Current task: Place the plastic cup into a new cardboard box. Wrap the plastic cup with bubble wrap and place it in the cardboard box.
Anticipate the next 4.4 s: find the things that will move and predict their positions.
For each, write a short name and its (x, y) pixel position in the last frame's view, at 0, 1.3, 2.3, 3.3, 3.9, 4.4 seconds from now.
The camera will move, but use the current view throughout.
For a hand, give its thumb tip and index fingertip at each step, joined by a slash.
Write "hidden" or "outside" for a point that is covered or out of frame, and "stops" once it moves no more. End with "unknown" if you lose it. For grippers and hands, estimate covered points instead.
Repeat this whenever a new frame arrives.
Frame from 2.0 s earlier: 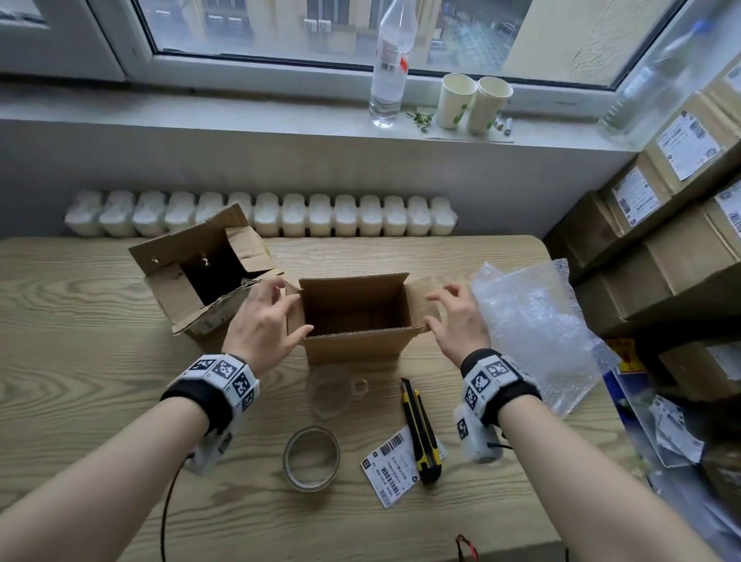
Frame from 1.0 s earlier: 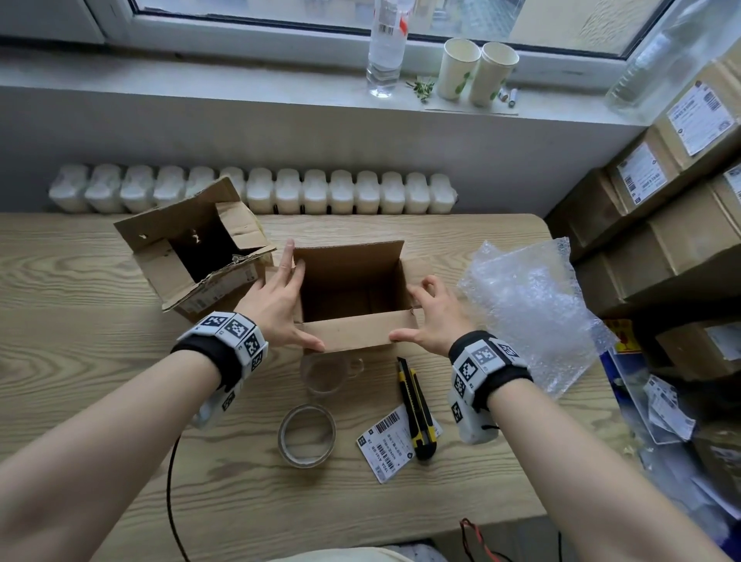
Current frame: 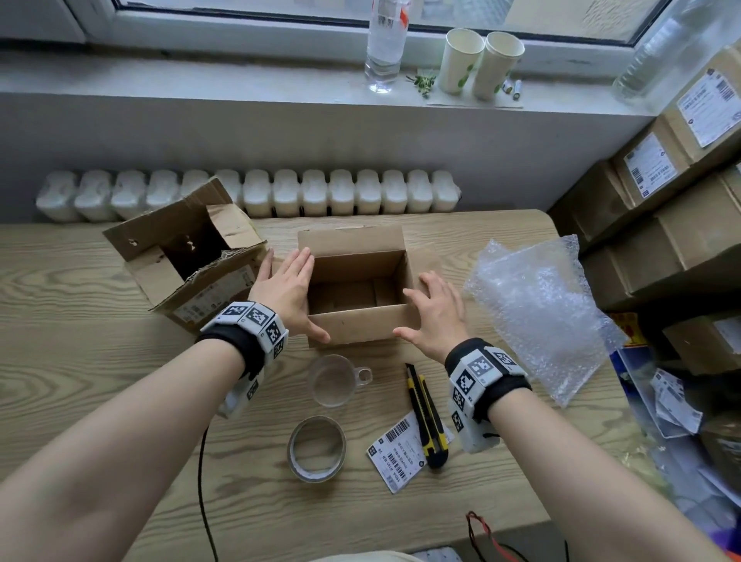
clear plastic cup with handle: (333, 380) (348, 308) (325, 296) (342, 297) (348, 295) (352, 294)
left hand: (335, 339)/(312, 250) (332, 342)/(309, 255) (331, 340)/(307, 251) (335, 341)/(318, 260) (396, 289)/(396, 269) (521, 319)/(516, 307)
right hand: (393, 326)/(405, 286) (385, 312)/(379, 301) (340, 293)/(337, 291) (354, 299)/(350, 288) (428, 293)/(436, 280) (564, 320)/(565, 310)

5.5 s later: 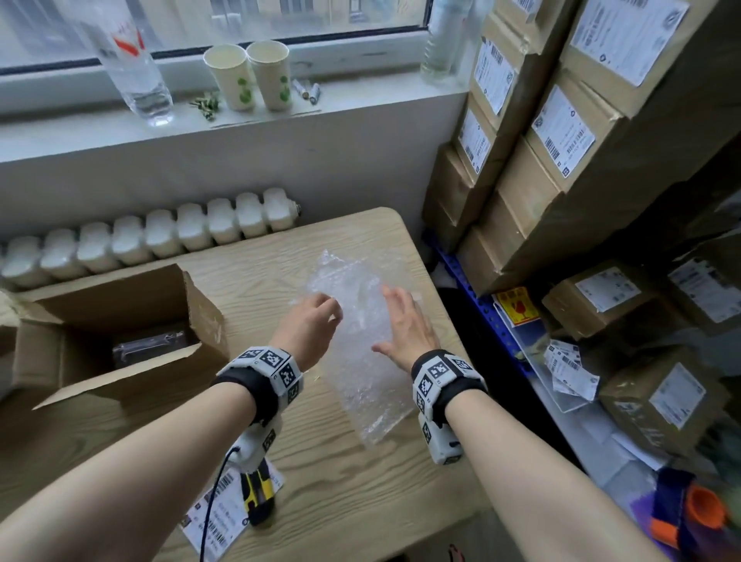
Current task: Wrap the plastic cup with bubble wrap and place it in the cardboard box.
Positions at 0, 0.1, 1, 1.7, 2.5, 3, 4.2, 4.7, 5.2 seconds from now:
bubble wrap sheet: (365, 344) (363, 348) (302, 302) (24, 327) outside outside (108, 316) (62, 339) (81, 342)
left hand: (335, 322)/(336, 321) (335, 329)/(337, 327) (253, 288)/(251, 295) outside outside outside (62, 382)/(74, 359) (67, 399)/(7, 332) (78, 399)/(75, 355)
right hand: (373, 343)/(384, 285) (366, 348)/(383, 279) (330, 296)/(343, 261) (139, 316)/(129, 298) (4, 324)/(29, 261) (30, 333)/(36, 312) (118, 309)/(134, 295) (119, 354)/(84, 352) (95, 374)/(77, 364)

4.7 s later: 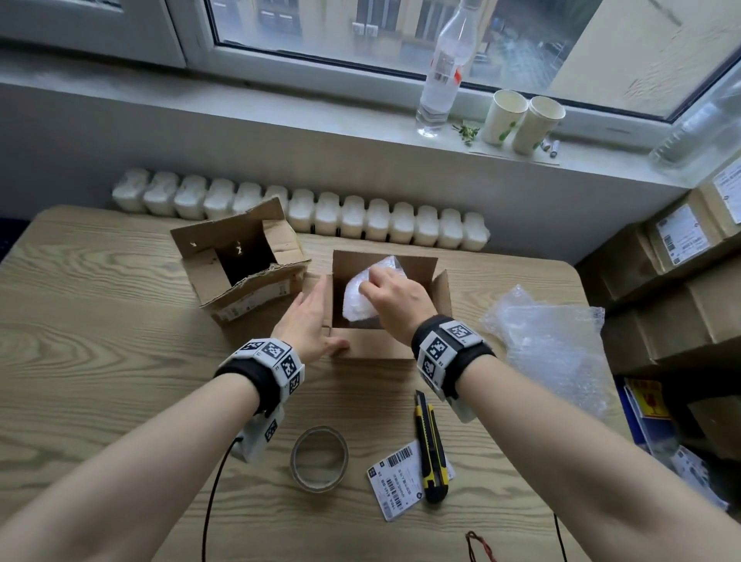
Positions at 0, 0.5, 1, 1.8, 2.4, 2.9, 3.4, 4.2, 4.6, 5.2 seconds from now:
bubble wrap sheet: (367, 291) (358, 295) (359, 300) (362, 305) (358, 300) (353, 300) (345, 310) (363, 306) stops
left hand: (353, 338)/(324, 269) (350, 340)/(346, 303) (350, 341)/(346, 315) (350, 343)/(357, 311) (353, 343)/(355, 317) (354, 342)/(349, 319) (351, 343)/(337, 305) (353, 345)/(359, 316) (378, 316)/(371, 299) (524, 344)/(523, 336)
right hand: (394, 317)/(378, 307) (360, 324)/(340, 310) (369, 313)/(385, 298) (396, 318)/(390, 319) (374, 320)/(354, 295) (365, 315)/(357, 293) (347, 322)/(343, 316) (390, 325)/(381, 324) (418, 315)/(420, 302) (558, 352)/(559, 342)

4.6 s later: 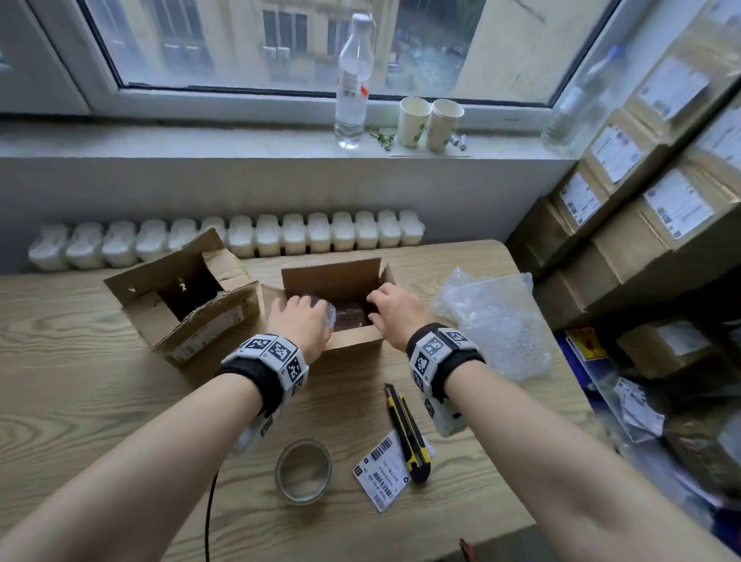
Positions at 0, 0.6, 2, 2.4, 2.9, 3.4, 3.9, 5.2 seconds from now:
bubble wrap sheet: (496, 321) (496, 321) (500, 309) (470, 313) (404, 275) (346, 281) (337, 282) (351, 305)
left hand: (333, 320)/(325, 306) (468, 316)/(466, 310) (477, 322)/(502, 321) (449, 294)/(467, 297) (387, 243)/(378, 221) (328, 253)/(318, 242) (350, 296)/(348, 283) (333, 344)/(309, 309)
right hand: (371, 311)/(371, 299) (498, 317)/(498, 309) (516, 331)/(524, 315) (488, 302)/(492, 285) (424, 271)/(419, 265) (375, 262)/(388, 265) (350, 247)/(350, 264) (377, 318)/(374, 318)

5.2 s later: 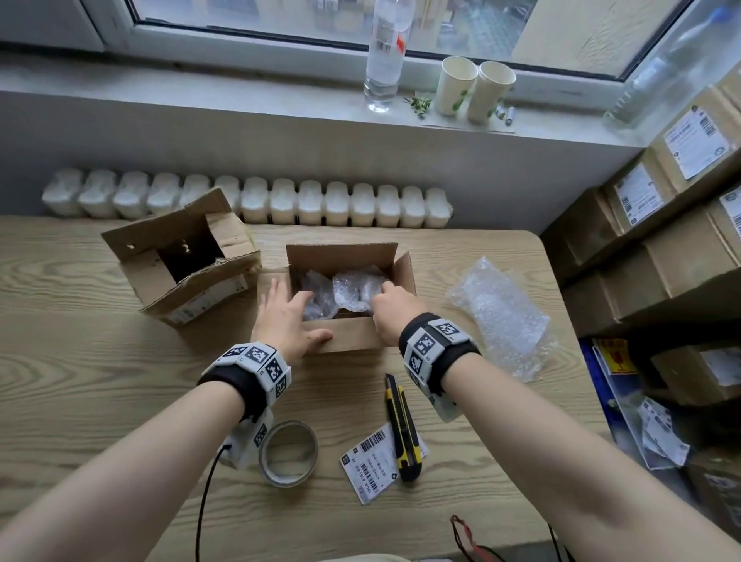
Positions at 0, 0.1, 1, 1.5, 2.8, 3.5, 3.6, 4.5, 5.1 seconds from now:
bubble wrap sheet: (358, 289) (359, 289) (376, 283) (371, 283) (381, 292) stops
bubble wrap sheet: (501, 315) (501, 315) (501, 315) (501, 315) (501, 315) (501, 315) (501, 317) (519, 307) (512, 307)
left hand: (333, 329)/(312, 288) (333, 327)/(310, 287) (331, 329)/(293, 280) (331, 329)/(293, 277) (394, 313)/(384, 303) (491, 338)/(491, 326) (488, 340)/(484, 327) (518, 327)/(519, 302) (492, 305)/(521, 304)
right hand: (383, 306)/(380, 305) (374, 316)/(376, 312) (349, 305)/(373, 286) (362, 299)/(377, 288) (416, 322)/(422, 300) (520, 351)/(525, 327) (517, 354)/(522, 327) (536, 344)/(542, 336) (511, 322)/(512, 297)

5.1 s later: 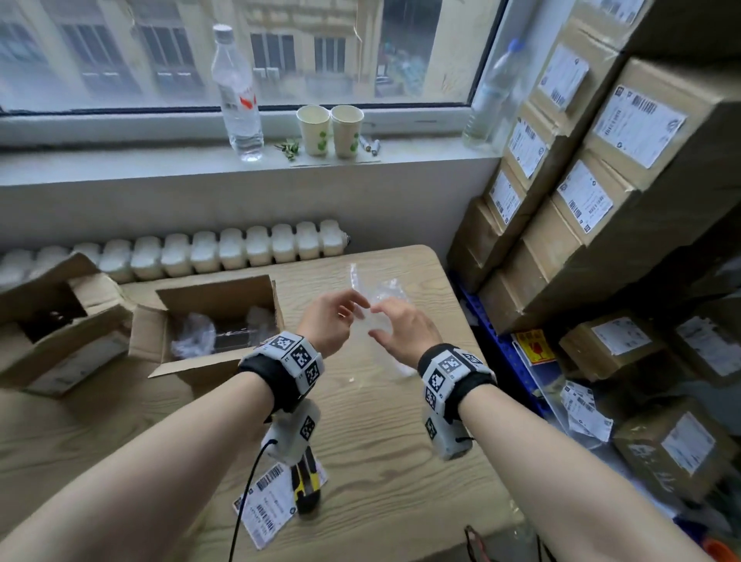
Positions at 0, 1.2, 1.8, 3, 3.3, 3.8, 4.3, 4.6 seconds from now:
bubble wrap sheet: (377, 315) (210, 310) (217, 309) (211, 316) (220, 323) (209, 318) (243, 317) (250, 312)
left hand: (346, 316)/(368, 310) (171, 355)/(171, 350) (192, 324)/(192, 319) (208, 367)/(204, 321) (208, 367)/(205, 325) (210, 368)/(210, 331) stops
right hand: (370, 329)/(372, 306) (247, 345)/(230, 343) (256, 333)/(240, 329) (213, 325)/(217, 312) (219, 349)/(220, 326) (213, 329)/(211, 317) (234, 343)/(250, 324) (237, 335)/(252, 325)

